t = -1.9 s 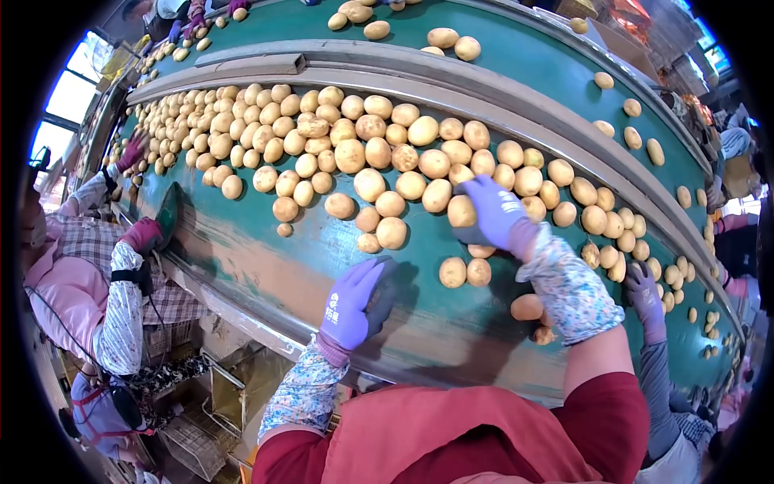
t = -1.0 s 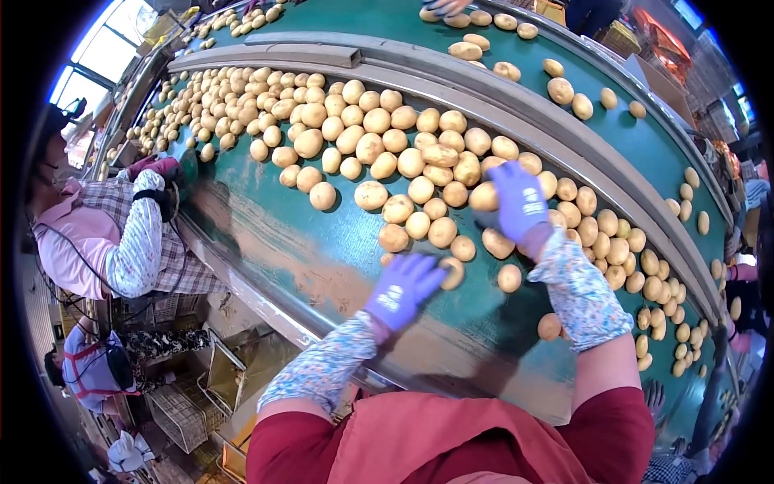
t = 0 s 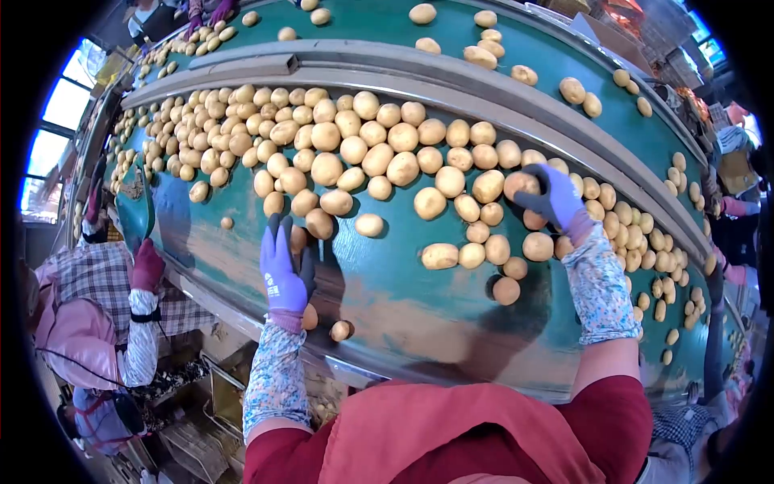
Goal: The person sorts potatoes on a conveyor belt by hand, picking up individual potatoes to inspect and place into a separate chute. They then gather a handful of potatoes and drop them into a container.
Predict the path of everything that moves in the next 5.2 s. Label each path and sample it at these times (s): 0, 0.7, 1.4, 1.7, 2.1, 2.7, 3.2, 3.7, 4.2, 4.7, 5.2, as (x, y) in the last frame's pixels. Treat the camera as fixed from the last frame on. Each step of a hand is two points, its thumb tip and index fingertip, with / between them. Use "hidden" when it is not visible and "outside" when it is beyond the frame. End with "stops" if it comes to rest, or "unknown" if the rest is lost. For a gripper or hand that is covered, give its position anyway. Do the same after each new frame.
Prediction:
oval tan potato: hidden hidden (301, 209) (299, 220) (326, 48) hidden hidden hidden hidden hidden hidden
oval tan potato: hidden hidden hidden hidden hidden hidden hidden hidden (159, 170) (170, 70) hidden
large yellow potato: hidden hidden hidden hidden hidden hidden hidden hidden (152, 145) (152, 145) (151, 164)
left hand: (306, 247)/(288, 216) (303, 308)/(299, 281) (258, 287)/(254, 262) (230, 277)/(228, 253) (185, 286)/(181, 264) (147, 251)/(145, 234) (163, 209)/(165, 186) (105, 179)/(98, 171) (134, 191)/(129, 176) (132, 199)/(130, 186) (125, 200)/(122, 185)
right hand: (518, 194)/(525, 170) (422, 105)/(428, 102) (311, 184)/(302, 161) (314, 234)/(311, 204) (277, 129)/(286, 102) (182, 214)/(192, 183) (275, 129)/(290, 109) (156, 207)/(151, 186) (161, 177)/(172, 159) (170, 132)/(177, 119) (139, 170)/(146, 152)

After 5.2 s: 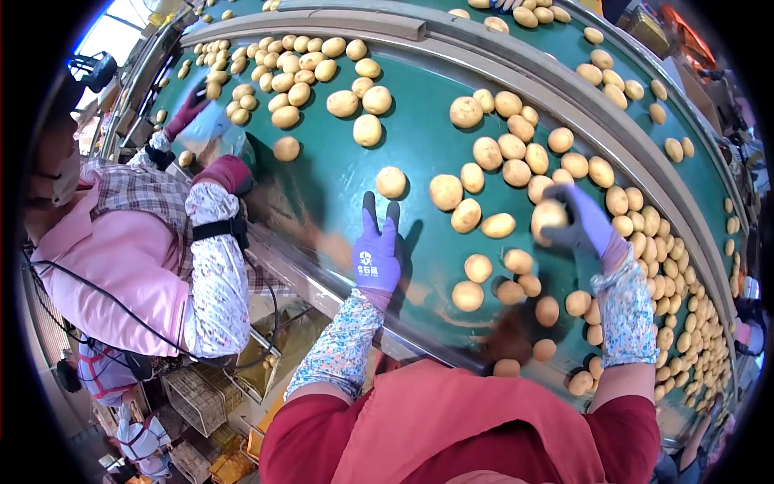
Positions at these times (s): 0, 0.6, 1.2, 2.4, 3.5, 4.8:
round yellow potato: (445, 191) (420, 201) hidden hidden hidden hidden
large oval potato: (342, 103) (342, 103) (342, 103) (341, 6) hidden hidden
oval yellow potato: hidden hidden hidden (285, 92) (252, 82) hidden
left hand: (388, 237)/(395, 202) (330, 192)/(308, 161) (287, 129)/(280, 99) (256, 166)/(261, 153) (223, 142)/(228, 129) (242, 59)/(250, 46)
right hand: (546, 234)/(549, 191) (422, 206)/(411, 185) (473, 117)/(472, 98) (349, 18)/(354, 20) (253, 87)/(266, 80) (242, 129)/(252, 107)

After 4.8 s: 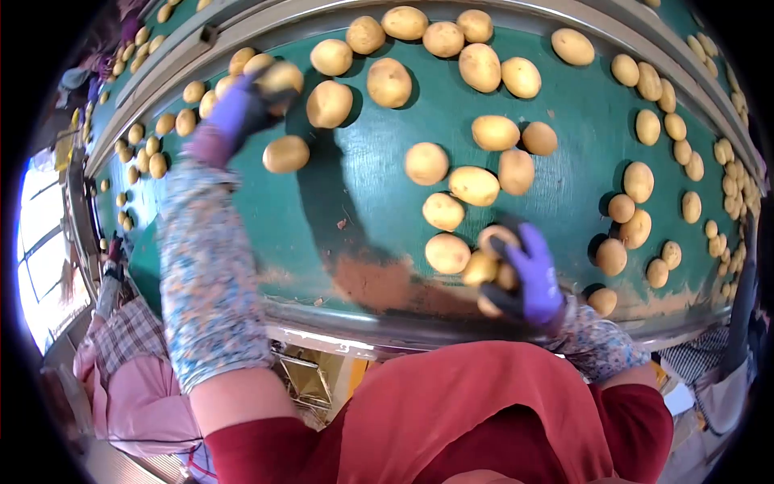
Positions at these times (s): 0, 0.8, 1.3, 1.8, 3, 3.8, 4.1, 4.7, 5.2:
left hand: (279, 98)/(276, 65) (401, 326)/(410, 300) (315, 349)/(300, 328) (311, 367)/(296, 354) (247, 293)/(239, 277) (240, 277)/(237, 263) (194, 275)/(192, 256) (192, 300)/(182, 286) (172, 279)/(165, 270)
right hand: (488, 285)/(495, 240) (326, 242)/(322, 208) (570, 282)/(585, 266) (635, 176)/(635, 162) (256, 350)/(239, 330) (165, 366)/(157, 354) (161, 372)/(158, 362) (174, 264)/(169, 243) (170, 186)/(171, 174)

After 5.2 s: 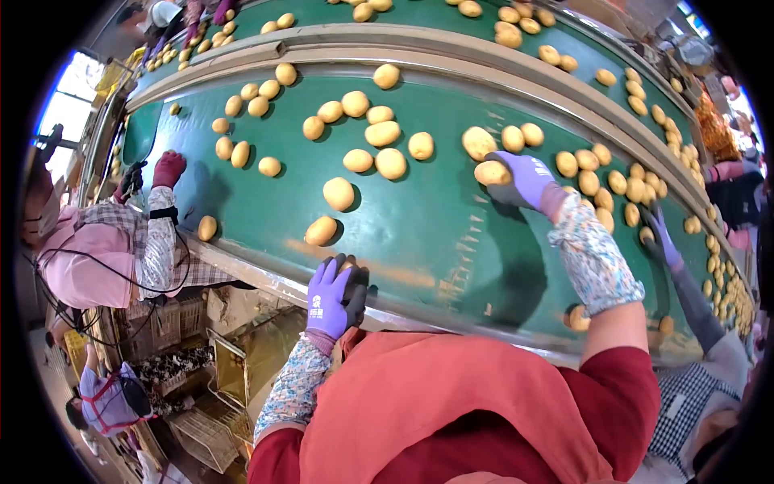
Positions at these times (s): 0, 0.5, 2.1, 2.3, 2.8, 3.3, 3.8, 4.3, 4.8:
large speckled potato: (479, 143) (441, 161) hidden hidden hidden hidden hidden hidden hidden
round yellow potato: hidden hidden (355, 44) (322, 22) hidden hidden hidden hidden hidden
oblong yellow potato: hidden (284, 184) (235, 151) (246, 155) (299, 109) (282, 123) hidden hidden hidden
left hand: (360, 286)/(355, 266) (285, 244)/(268, 223) (256, 156)/(235, 143) (259, 161)/(246, 146) (304, 132)/(308, 109) (287, 101)/(302, 105) (264, 91)/(267, 87) (288, 241)/(288, 215) (260, 221)/(254, 204)
right hand: (496, 175)/(490, 162) (448, 178)/(439, 149) (335, 85)/(334, 79) (285, 88)/(293, 78) (301, 94)/(303, 86) (307, 86)/(311, 79) (440, 107)/(453, 96) (392, 203)/(399, 186) (356, 255)/(357, 236)

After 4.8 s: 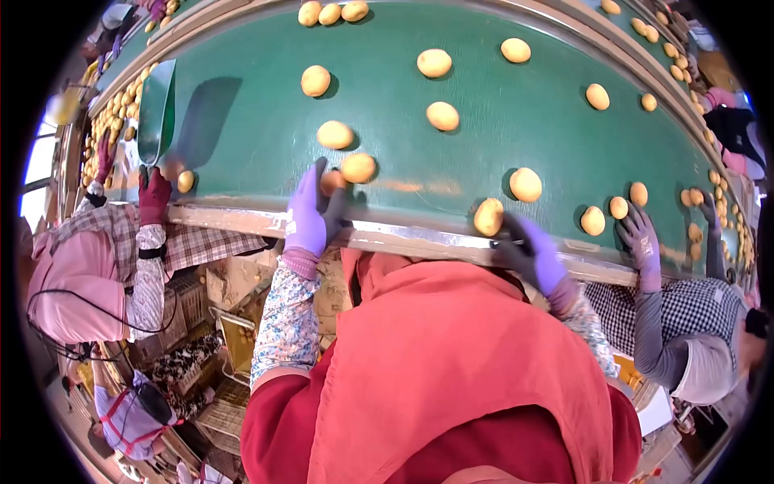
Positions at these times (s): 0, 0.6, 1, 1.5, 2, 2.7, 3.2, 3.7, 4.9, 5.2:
round yellow potato: (335, 134) (335, 134) (406, 96) outside hidden hidden hidden hidden hidden hidden
damaged brownish potato: hidden hidden hidden (217, 32) (217, 32) (217, 32) (217, 32) (217, 32) (183, 177) (166, 191)
round yellow potato: hidden hidden hidden hidden hidden hidden hidden hidden (208, 117) (212, 62)
left hand: (340, 193)/(322, 164) (380, 196)/(370, 164) (364, 166)/(352, 137) (381, 152)/(377, 118) (372, 186)/(364, 153) (304, 193)/(290, 172) (343, 221)/(337, 192) (236, 191)/(232, 180) (194, 173)/(200, 169) (199, 193)/(188, 188)
right hand: (513, 246)/(515, 218) (475, 225)/(467, 197) (396, 101)/(385, 84) (467, 6)/(474, 1) (488, 139)/(495, 113) (438, 207)/(435, 174) (373, 228)/(373, 203) (335, 157)/(334, 144) (220, 117)/(206, 112) (206, 62)/(214, 65)

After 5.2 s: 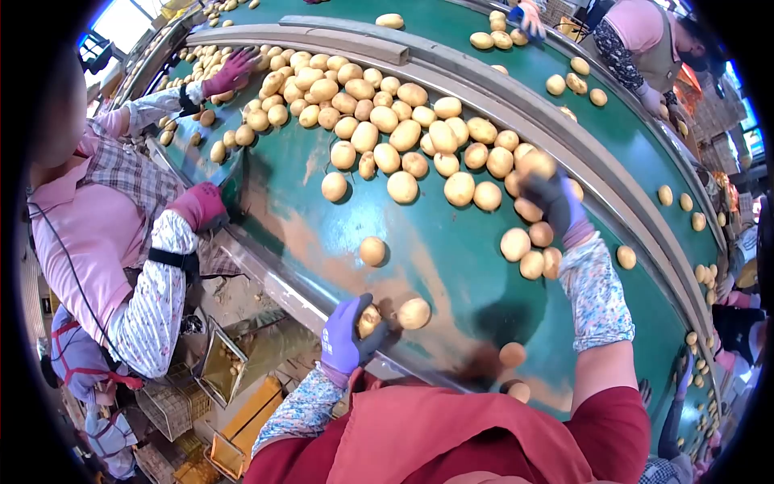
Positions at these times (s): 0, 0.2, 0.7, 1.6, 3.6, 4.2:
damaged brownish potato: (368, 319) (361, 291) (323, 254) (259, 207) (211, 123) hidden
round yellow potato: (536, 167) (565, 98) hidden hidden hidden hidden
large oval potato: hidden (438, 141) (438, 141) (381, 153) hidden hidden
left hand: (384, 324)/(368, 298) (374, 306)/(359, 281) (345, 276)/(329, 251) (288, 238)/(276, 214) (214, 132)/(224, 132) (246, 92)/(251, 79)
right hand: (542, 167)/(526, 165) (509, 120)/(508, 113) (460, 162)/(461, 139) (386, 161)/(385, 141) (282, 98)/(283, 87) (257, 82)/(265, 78)

